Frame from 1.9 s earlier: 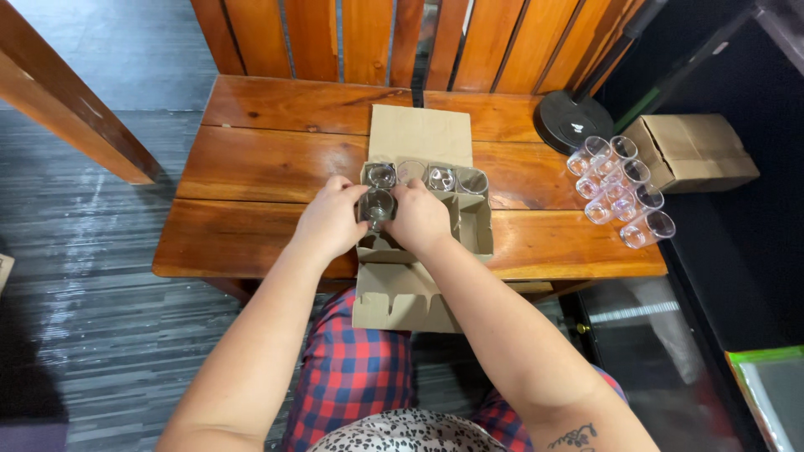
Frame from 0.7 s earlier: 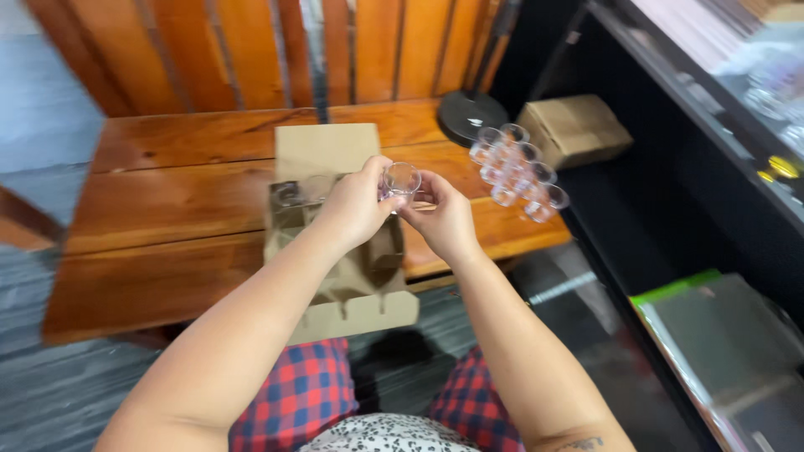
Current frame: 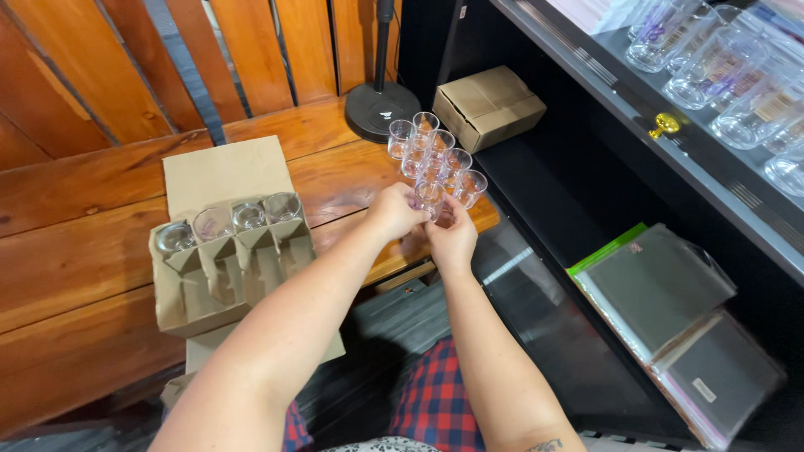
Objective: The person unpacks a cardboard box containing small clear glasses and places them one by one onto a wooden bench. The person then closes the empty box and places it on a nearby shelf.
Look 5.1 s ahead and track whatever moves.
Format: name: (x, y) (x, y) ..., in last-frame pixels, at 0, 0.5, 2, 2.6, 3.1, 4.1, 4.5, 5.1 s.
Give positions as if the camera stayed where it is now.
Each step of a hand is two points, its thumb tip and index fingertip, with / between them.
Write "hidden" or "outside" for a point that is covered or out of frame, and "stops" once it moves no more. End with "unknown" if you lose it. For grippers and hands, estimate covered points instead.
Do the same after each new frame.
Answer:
small clear glass: (283, 208) (283, 208) (283, 208) (283, 208) (277, 206) (313, 157) (358, 163) (370, 147)
left hand: (432, 217)/(418, 198) (446, 213)/(433, 193) (329, 204)/(322, 187) (258, 218)/(252, 198) (255, 222)/(254, 199) (312, 173)/(300, 138) (358, 174)/(352, 142) (376, 157)/(363, 135)
right hand: (425, 218)/(444, 196) (440, 212)/(461, 195) (392, 227)/(399, 224) (290, 210)/(294, 188) (288, 218)/(285, 193) (313, 172)/(327, 139) (361, 173)/(378, 151) (366, 170)/(387, 142)

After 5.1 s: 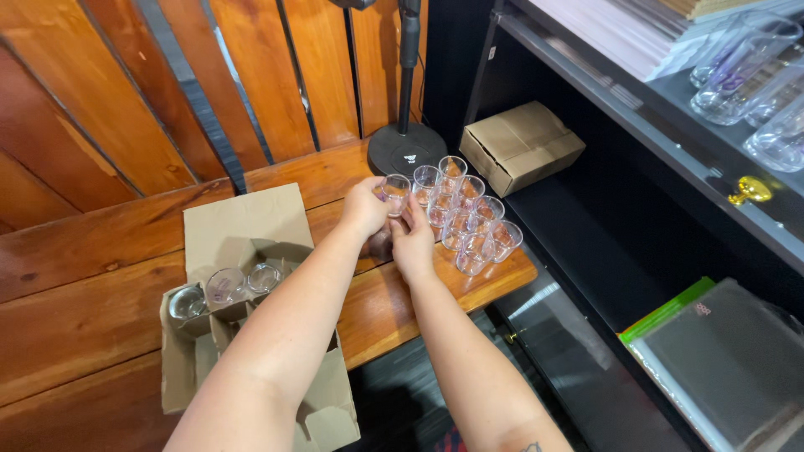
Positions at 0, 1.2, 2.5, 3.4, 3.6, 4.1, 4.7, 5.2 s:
small clear glass: (264, 277) (264, 277) (253, 274) (292, 235) (327, 223) (396, 232) (413, 218) (415, 217)
left hand: (401, 205)/(387, 182) (249, 257)/(238, 240) (231, 297)/(240, 276) (265, 255)/(258, 248) (310, 234)/(311, 233) (410, 250)/(384, 223) (423, 246)/(401, 220) (424, 240)/(399, 225)
right hand: (390, 221)/(413, 191) (336, 252)/(335, 244) (237, 299)/(252, 264) (285, 256)/(293, 222) (326, 252)/(337, 224) (390, 262)/(406, 240) (411, 244)/(421, 232) (416, 243)/(427, 232)

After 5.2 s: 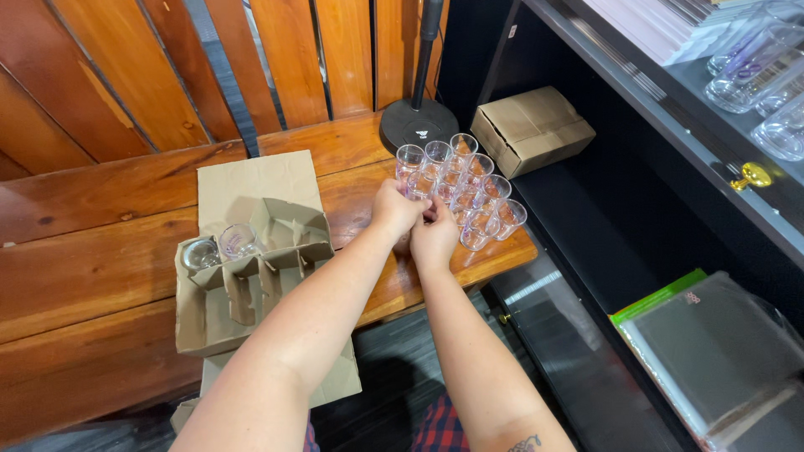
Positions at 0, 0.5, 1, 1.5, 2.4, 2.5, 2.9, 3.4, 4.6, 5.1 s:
small clear glass: (237, 242) (237, 242) (237, 242) (237, 242) (227, 237) (228, 235) (224, 231) (253, 188) (428, 206) (431, 206)
left hand: (430, 205)/(407, 190) (434, 209)/(409, 190) (436, 214)/(420, 199) (319, 214)/(309, 198) (210, 254)/(213, 229) (207, 258)/(210, 234) (210, 259)/(207, 228) (250, 212)/(235, 164) (436, 234)/(424, 198) (435, 225)/(422, 199)
right hand: (422, 206)/(434, 197) (426, 207)/(433, 196) (426, 209)/(430, 194) (396, 214)/(398, 199) (244, 248)/(241, 222) (244, 248)/(243, 225) (234, 250)/(239, 224) (253, 211)/(260, 175) (425, 226)/(447, 209) (428, 228)/(450, 211)

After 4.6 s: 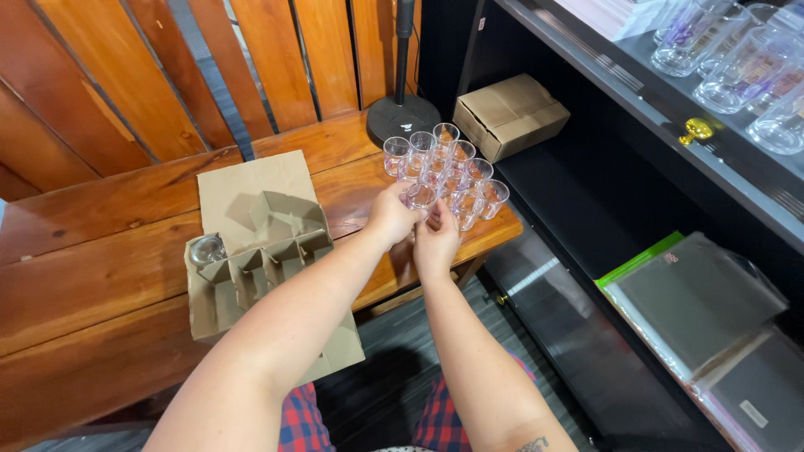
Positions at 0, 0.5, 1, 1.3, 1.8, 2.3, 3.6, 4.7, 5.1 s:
small clear glass: (207, 250) (207, 250) (207, 250) (207, 250) (207, 250) (207, 250) (183, 228) (423, 225) (443, 224)
left hand: (430, 220)/(417, 187) (428, 213)/(415, 190) (429, 208)/(412, 186) (422, 210)/(407, 193) (210, 248)/(207, 231) (173, 277)/(166, 260) (142, 238)/(145, 234) (423, 238)/(405, 207) (449, 235)/(427, 216)
right hand: (419, 213)/(438, 196) (422, 215)/(442, 198) (419, 221)/(444, 200) (427, 223)/(441, 207) (339, 215)/(337, 207) (201, 258)/(198, 245) (155, 244)/(168, 216) (414, 250)/(434, 224) (433, 247)/(453, 227)

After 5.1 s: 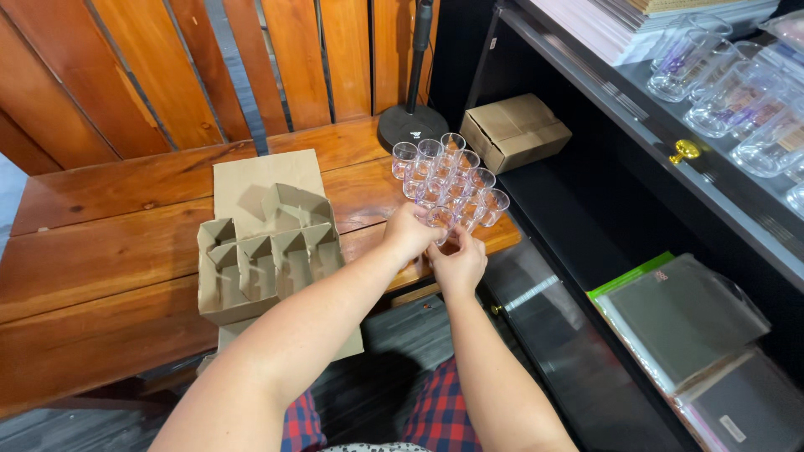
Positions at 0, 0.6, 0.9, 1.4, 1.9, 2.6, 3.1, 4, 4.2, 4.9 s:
cardboard box with dividers: (270, 257) (270, 257) (270, 257) (270, 257) (270, 257) (278, 270) (280, 273) (259, 265) stops
left hand: (446, 235)/(426, 216) (451, 244)/(431, 215) (452, 237)/(429, 214) (226, 184)/(221, 180) (183, 217)/(184, 215) (219, 171)/(215, 161) (217, 157)/(202, 147) (184, 212)/(186, 209) (186, 213)/(186, 209) (182, 234)/(183, 224)
right hand: (430, 246)/(450, 228) (444, 242)/(455, 231) (436, 246)/(456, 233) (418, 244)/(422, 243) (295, 194)/(294, 176) (249, 231)/(257, 230) (270, 260)/(264, 245) (293, 299)/(291, 275) (287, 288)/(288, 271) (252, 299)/(240, 281)

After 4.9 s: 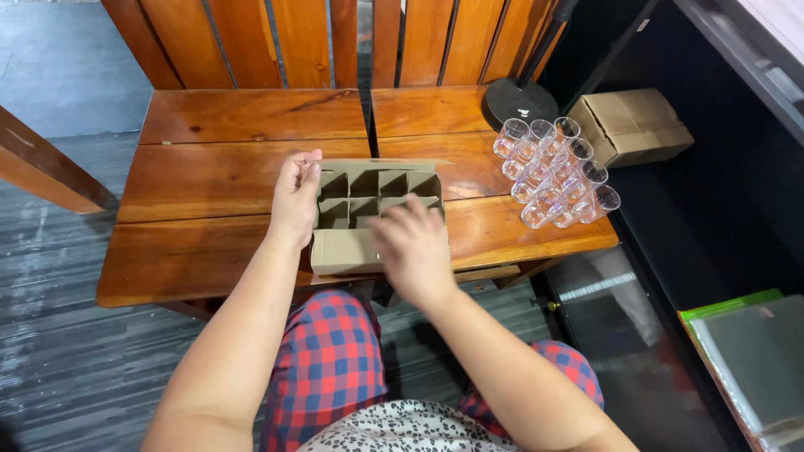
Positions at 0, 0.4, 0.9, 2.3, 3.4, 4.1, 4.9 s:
cardboard box with dividers: (377, 216) (378, 219) (376, 224) (391, 228) (387, 198) (572, 155) (658, 87)
left hand: (316, 168)/(319, 159) (314, 180)/(317, 173) (316, 231)/(324, 215) (345, 234)/(328, 195) (331, 235)/(318, 222) (505, 174)/(483, 163) (598, 76)/(590, 69)
right hand: (376, 243)/(372, 224) (468, 209)/(479, 192) (445, 214)/(440, 202) (372, 301)/(381, 291) (417, 274)/(429, 255) (594, 238)/(618, 227) (623, 150)/(657, 144)

